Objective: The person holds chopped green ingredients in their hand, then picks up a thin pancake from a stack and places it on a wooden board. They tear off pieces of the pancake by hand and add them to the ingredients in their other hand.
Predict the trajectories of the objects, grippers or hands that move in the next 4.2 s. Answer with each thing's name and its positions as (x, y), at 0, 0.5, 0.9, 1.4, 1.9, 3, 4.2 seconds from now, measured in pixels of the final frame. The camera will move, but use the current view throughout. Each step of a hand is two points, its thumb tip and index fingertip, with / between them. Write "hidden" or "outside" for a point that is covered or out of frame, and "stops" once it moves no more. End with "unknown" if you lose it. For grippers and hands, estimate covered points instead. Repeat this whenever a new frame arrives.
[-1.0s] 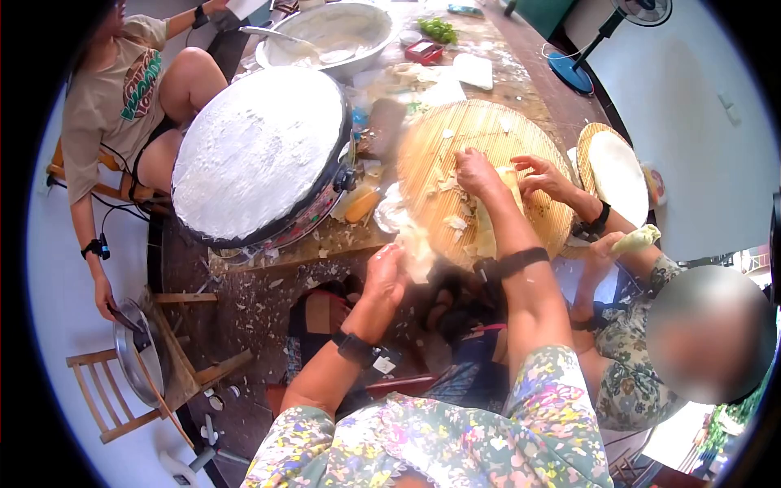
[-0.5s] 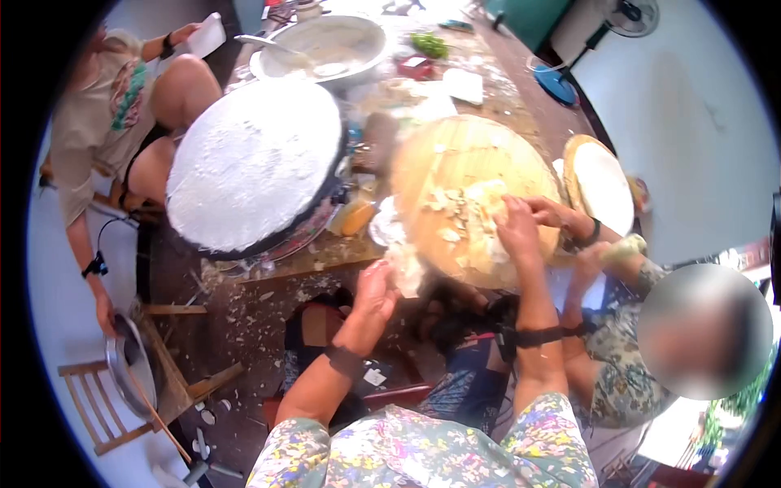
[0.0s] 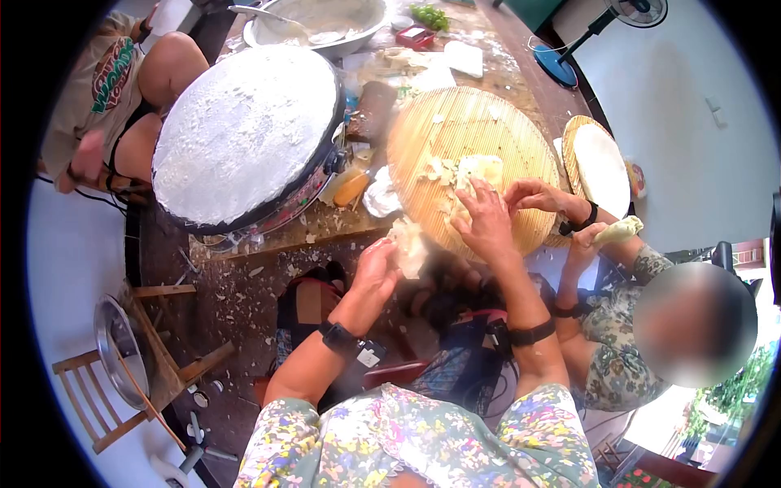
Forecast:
crumpled handful of thin pancake: (409, 246) (420, 248) (431, 244) (456, 224) (431, 240) (407, 236) (419, 174)
small torn pancake scraps: (441, 172) (441, 172) (441, 172) (441, 172) (441, 172) (421, 185) hidden
left hand: (397, 244)/(397, 238) (410, 244)/(409, 237) (424, 243)/(430, 231) (452, 221)/(454, 214) (424, 236)/(425, 223) (399, 230)/(400, 218) (411, 159)/(414, 155)
right hand: (457, 219)/(461, 190) (461, 233)/(463, 210) (463, 225)/(466, 217) (485, 204)/(486, 200) (455, 174)/(447, 165) (424, 200)/(425, 189) (432, 167)/(428, 154)

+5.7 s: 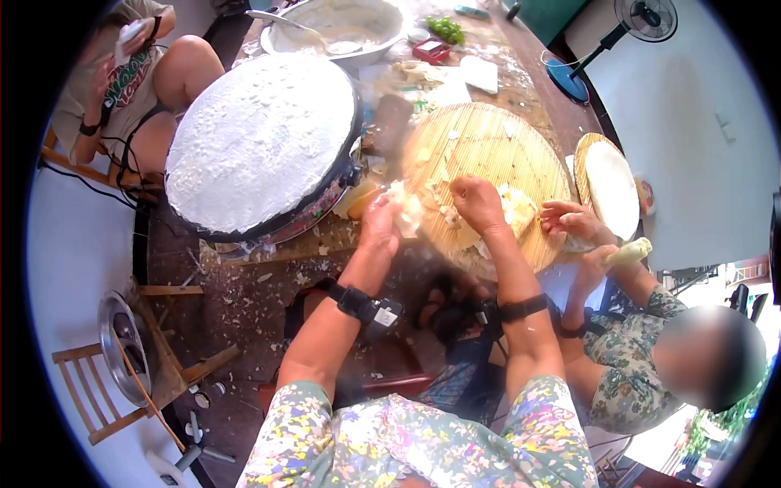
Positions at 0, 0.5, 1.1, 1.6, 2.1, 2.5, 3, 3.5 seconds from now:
crumpled handful of thin pancake: (406, 209) (401, 207) (423, 189) (437, 185) (447, 184) (459, 191) (436, 225) (405, 256)
small torn pancake scraps: (447, 207) (432, 199) (436, 184) hidden hidden hidden hidden hidden
left hand: (402, 203)/(404, 187) (397, 202)/(398, 187) (421, 183)/(424, 172) (433, 180)/(437, 173) (442, 179)/(443, 169) (446, 182)/(448, 178) (450, 241)/(452, 219) (398, 245)/(409, 224)
right hand: (457, 193)/(451, 189) (427, 197)/(431, 186) (439, 189)/(442, 181) (453, 184)/(448, 169) (480, 171)/(477, 161) (475, 198)/(477, 190) (445, 228)/(446, 203) (579, 60)/(581, 13)

